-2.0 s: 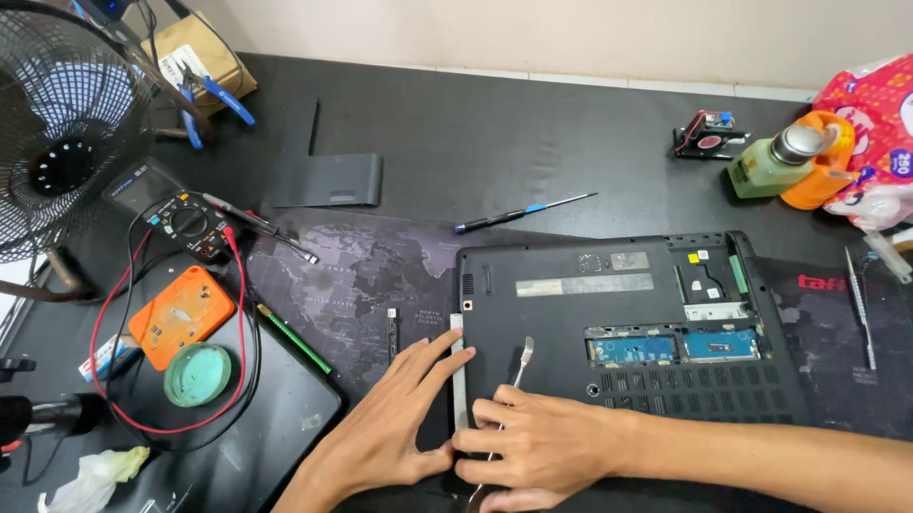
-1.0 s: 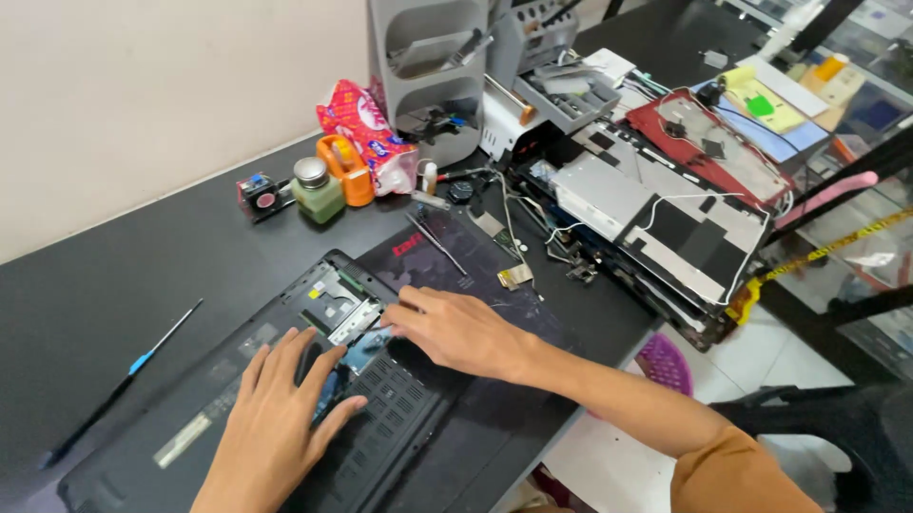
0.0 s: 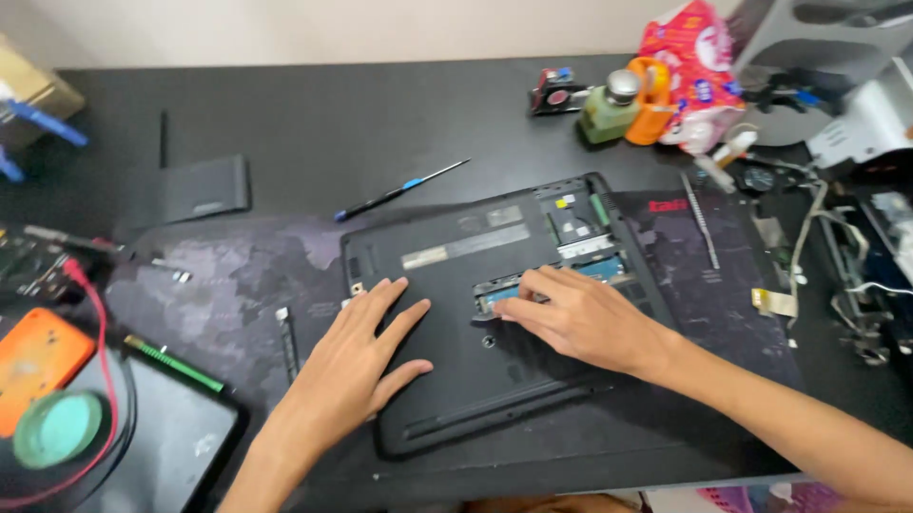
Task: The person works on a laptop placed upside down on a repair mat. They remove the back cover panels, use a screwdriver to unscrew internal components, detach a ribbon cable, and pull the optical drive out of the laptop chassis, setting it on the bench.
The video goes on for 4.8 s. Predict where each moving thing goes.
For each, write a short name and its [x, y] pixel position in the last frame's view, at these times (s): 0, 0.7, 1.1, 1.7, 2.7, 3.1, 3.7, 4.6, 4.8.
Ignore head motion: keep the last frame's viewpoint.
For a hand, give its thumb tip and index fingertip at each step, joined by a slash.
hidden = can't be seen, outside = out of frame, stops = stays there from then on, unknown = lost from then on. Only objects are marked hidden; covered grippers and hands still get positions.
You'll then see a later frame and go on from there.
silver optical drive: hidden [354, 358] [358, 364] [355, 368] [353, 370] [352, 370] [353, 365] [357, 372] [362, 377]
metal pry tool: [633, 264] [555, 267] [548, 276] [546, 270] [409, 263] [558, 279] [548, 275] [394, 265] [399, 268]
left hand: [425, 364]/[418, 300] [364, 428]/[336, 314] [369, 433]/[341, 310] [369, 439]/[343, 313] [366, 433]/[340, 319] [366, 433]/[344, 318] [363, 433]/[346, 313] [372, 440]/[349, 322] [377, 443]/[352, 329]
right hand: [514, 326]/[502, 311] [524, 306]/[490, 289] [510, 312]/[500, 297] [507, 305]/[500, 295] [388, 298]/[318, 278] [539, 311]/[498, 296] [518, 315]/[491, 300] [350, 301]/[353, 289] [356, 304]/[362, 294]

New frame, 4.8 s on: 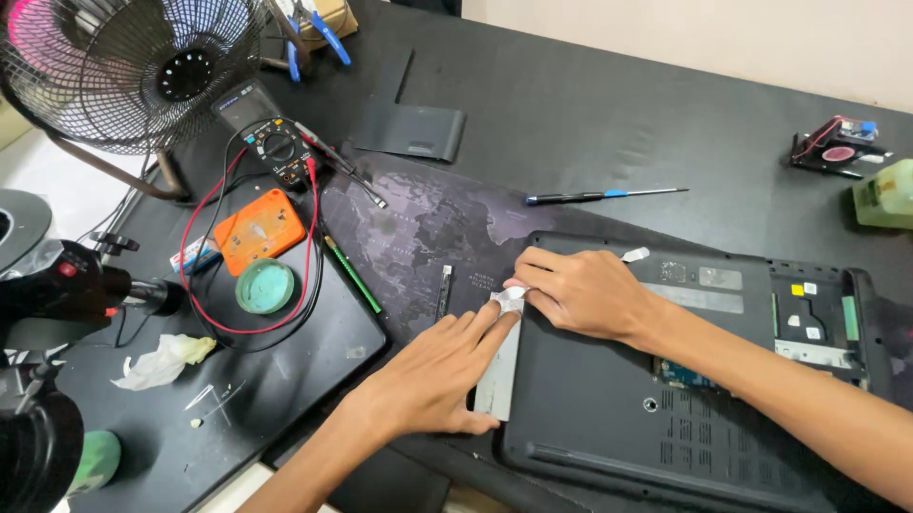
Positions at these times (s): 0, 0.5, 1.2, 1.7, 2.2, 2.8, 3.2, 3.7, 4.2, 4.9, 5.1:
silver optical drive: [498, 359] [499, 362] [497, 372] [491, 371] [485, 366] [490, 368] [493, 369] [494, 363] [491, 365] [444, 341] [452, 314]
metal pry tool: [573, 275] [582, 276] [578, 280] [576, 280] [580, 281] [590, 283] [600, 438] [599, 423] [604, 426] [623, 438] [632, 440]
left hand: [485, 424]/[508, 312] [479, 431]/[498, 313] [493, 437]/[516, 314] [484, 436]/[516, 315] [461, 429]/[500, 316] [467, 438]/[509, 321] [501, 439]/[525, 324] [505, 434]/[534, 323] [500, 436]/[531, 320] [451, 411]/[479, 280] [460, 383]/[483, 251]
right hand: [519, 291]/[527, 283] [526, 297]/[536, 288] [531, 301]/[527, 289] [532, 302]/[527, 292] [542, 302]/[535, 294] [557, 308]/[542, 302] [545, 499]/[534, 441] [573, 458]/[541, 426] [572, 456]/[552, 433] [571, 489]/[568, 448] [585, 484]/[575, 450]

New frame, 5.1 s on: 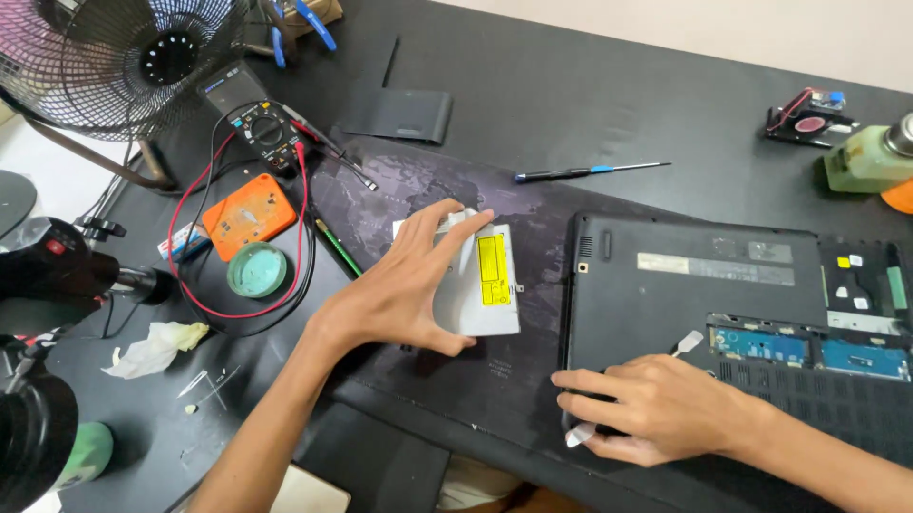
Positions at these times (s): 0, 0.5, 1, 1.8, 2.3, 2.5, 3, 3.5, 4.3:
silver optical drive: [456, 275] [464, 214] [472, 214] [454, 207] [452, 192] [457, 177] [469, 211] [472, 208] [468, 218]
metal pry tool: [635, 388] [732, 202] [738, 189] [710, 173] stops
black drive bezel strip: [438, 259] [438, 259] [438, 259] [407, 243] [392, 236] [347, 191] [382, 198] [372, 184] [388, 210]
left hand: [465, 346]/[484, 212] [479, 268]/[493, 164] [558, 310]/[551, 242] [405, 290]/[403, 219] [390, 261]/[398, 232] [366, 218]/[369, 197] [391, 209]/[406, 205] [383, 200]/[406, 196] [407, 214]/[410, 206]
right hand: [590, 436]/[579, 404] [703, 203]/[682, 181] [708, 177]/[687, 159] [479, 281]/[446, 187] [470, 251]/[436, 159] [471, 249]/[450, 151] [482, 279]/[456, 182] [481, 280]/[460, 179] [484, 285]/[451, 194]

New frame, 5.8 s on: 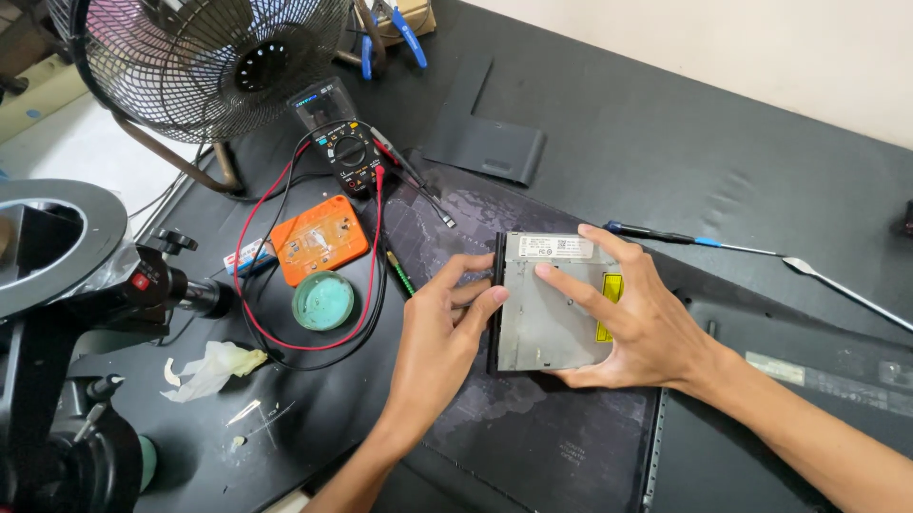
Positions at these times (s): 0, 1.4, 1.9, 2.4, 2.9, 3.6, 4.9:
silver optical drive: [561, 302] [559, 306] [559, 304] [566, 282] [567, 284] [566, 295] [492, 165]
black drive bezel strip: [496, 302] [495, 303] [501, 300] [509, 273] [509, 275] [512, 291] hidden
left hand: [503, 291]/[499, 269] [503, 292]/[497, 242] [503, 290]/[496, 240] [500, 319]/[502, 253] [501, 315]/[508, 256] [510, 308]/[535, 263] [470, 304]/[497, 293]
right hand: [563, 374]/[543, 275] [564, 376]/[538, 278] [565, 376]/[539, 277] [561, 355]/[553, 256] [560, 358]/[553, 256] [561, 389]/[554, 262] [461, 212]/[466, 118]

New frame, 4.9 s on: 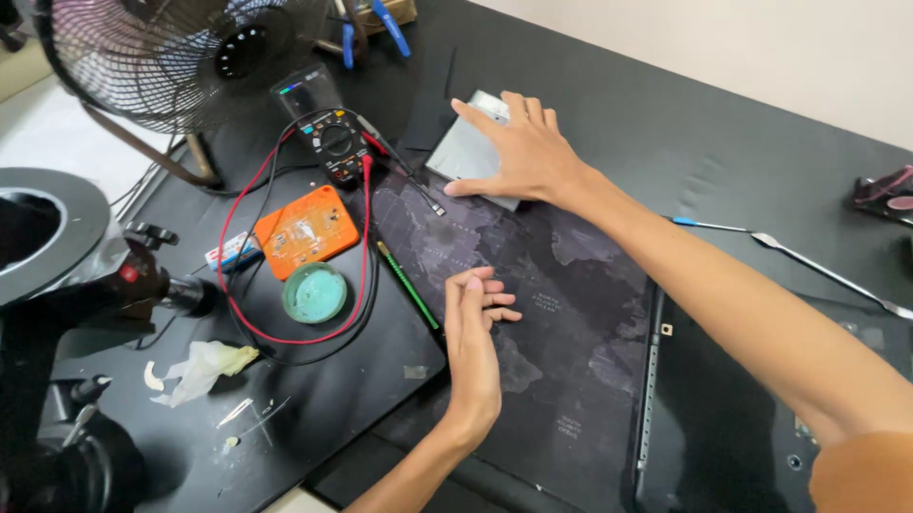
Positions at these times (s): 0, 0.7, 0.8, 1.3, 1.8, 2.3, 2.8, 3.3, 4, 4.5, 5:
black laptop: [799, 420] [799, 420] [799, 420] [763, 421] [730, 343] [768, 362] [771, 360] [782, 368] [782, 386] [731, 401] [729, 390]
silver optical drive: [481, 151] [507, 150] stops
left hand: [469, 283]/[493, 274] [630, 360]/[631, 323] [662, 366]/[661, 326] [636, 313]/[604, 271] [603, 241]/[589, 220] [620, 263]/[611, 230] [597, 252]/[589, 215] [559, 224]/[560, 201] [587, 232]/[577, 195] [545, 230]/[542, 252] [542, 257]/[541, 240]
right hand: [455, 196]/[457, 103] outside outside outside outside outside outside outside outside [858, 318]/[885, 345] [633, 209]/[629, 190]

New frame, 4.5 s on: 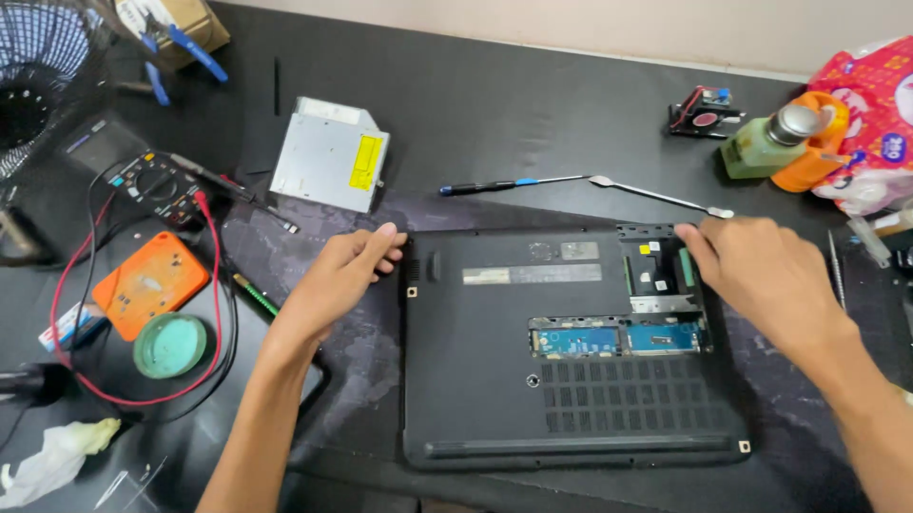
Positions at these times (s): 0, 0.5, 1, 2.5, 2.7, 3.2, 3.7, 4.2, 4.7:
blue and black screwdriver: [515, 182] [498, 179] [448, 209] [426, 236] [416, 243] [422, 244] [418, 242] [417, 253] [429, 216]
left hand: [386, 229]/[400, 248] [378, 257]/[382, 240] [375, 248]/[389, 221] [418, 271]/[428, 226] [426, 268]/[407, 250] [432, 277]/[408, 248] [421, 280]/[421, 248] [437, 280]/[406, 255] [410, 307]/[410, 283]
right hand: [677, 235]/[707, 252] [460, 187]/[452, 170] [447, 198]/[470, 143] [419, 235]/[423, 207] [406, 270]/[414, 222] [414, 251]/[426, 214] [417, 243]/[412, 212] [417, 269]/[420, 225] [431, 215]/[430, 148]

